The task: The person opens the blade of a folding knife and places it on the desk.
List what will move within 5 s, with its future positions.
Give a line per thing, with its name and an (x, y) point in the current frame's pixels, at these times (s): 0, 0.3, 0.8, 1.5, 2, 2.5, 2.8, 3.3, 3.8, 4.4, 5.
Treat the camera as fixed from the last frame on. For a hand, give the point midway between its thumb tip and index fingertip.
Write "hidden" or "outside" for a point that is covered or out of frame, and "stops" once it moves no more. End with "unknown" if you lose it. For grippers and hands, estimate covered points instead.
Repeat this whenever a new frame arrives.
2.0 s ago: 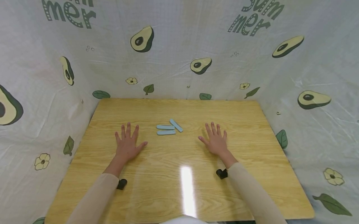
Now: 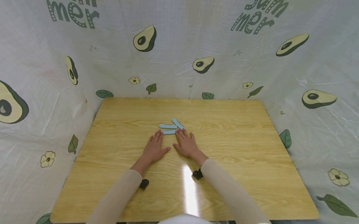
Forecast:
light blue folding knife: (169, 132) (172, 134) (175, 137) (175, 137) (175, 137) (175, 133) (176, 133) (176, 137) (175, 137) (175, 140) (176, 141)
right hand: (175, 138) (178, 141) (181, 144) (184, 139) (183, 138) (184, 134) (184, 134) (184, 137) (181, 136) (176, 139) (176, 138)

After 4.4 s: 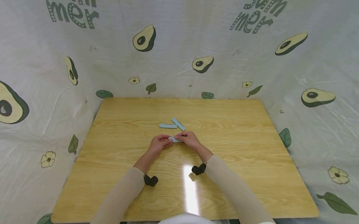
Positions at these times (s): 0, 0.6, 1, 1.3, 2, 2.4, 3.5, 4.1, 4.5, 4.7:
left hand: (171, 140) (172, 141) (172, 141) (172, 143) (171, 142) (167, 140) (164, 138) stops
right hand: (176, 138) (176, 137) (176, 136) (173, 138) (183, 129) (192, 131) (195, 136) (195, 139) stops

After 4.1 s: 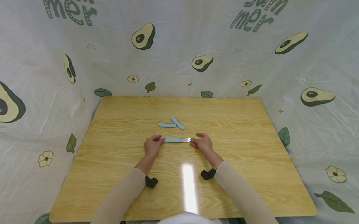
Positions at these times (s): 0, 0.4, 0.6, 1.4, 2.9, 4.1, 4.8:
light blue folding knife: (167, 125) (167, 125) (167, 125) (167, 125) (167, 125) (175, 135) (177, 136)
left hand: (163, 138) (162, 137) (162, 137) (155, 127) (158, 124) (171, 134) (172, 136)
right hand: (195, 138) (194, 138) (194, 138) (177, 126) (176, 124) (176, 133) (177, 132)

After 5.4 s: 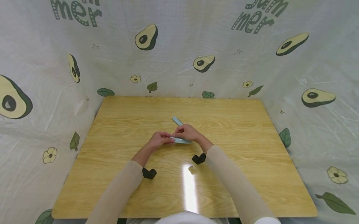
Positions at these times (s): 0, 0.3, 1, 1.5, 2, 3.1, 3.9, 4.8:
light blue folding knife: (181, 141) (181, 141) (177, 137) (174, 129) (174, 129) (175, 133) (175, 134) (178, 135)
left hand: (174, 140) (173, 139) (168, 136) (162, 130) (162, 130) (163, 131) (162, 130) (175, 122)
right hand: (174, 137) (175, 134) (187, 125) (194, 126) (193, 127) (194, 131) (195, 131) (185, 120)

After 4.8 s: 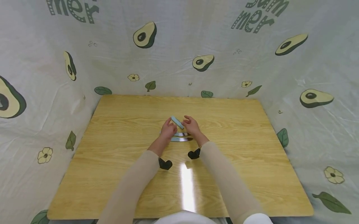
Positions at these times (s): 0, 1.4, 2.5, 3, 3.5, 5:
light blue folding knife: (177, 123) (172, 123) (175, 131) (176, 130) (180, 135) (173, 131)
left hand: (174, 122) (171, 122) (173, 130) (172, 131) (173, 135) (162, 130)
right hand: (184, 119) (178, 125) (177, 129) (177, 127) (174, 129) (194, 130)

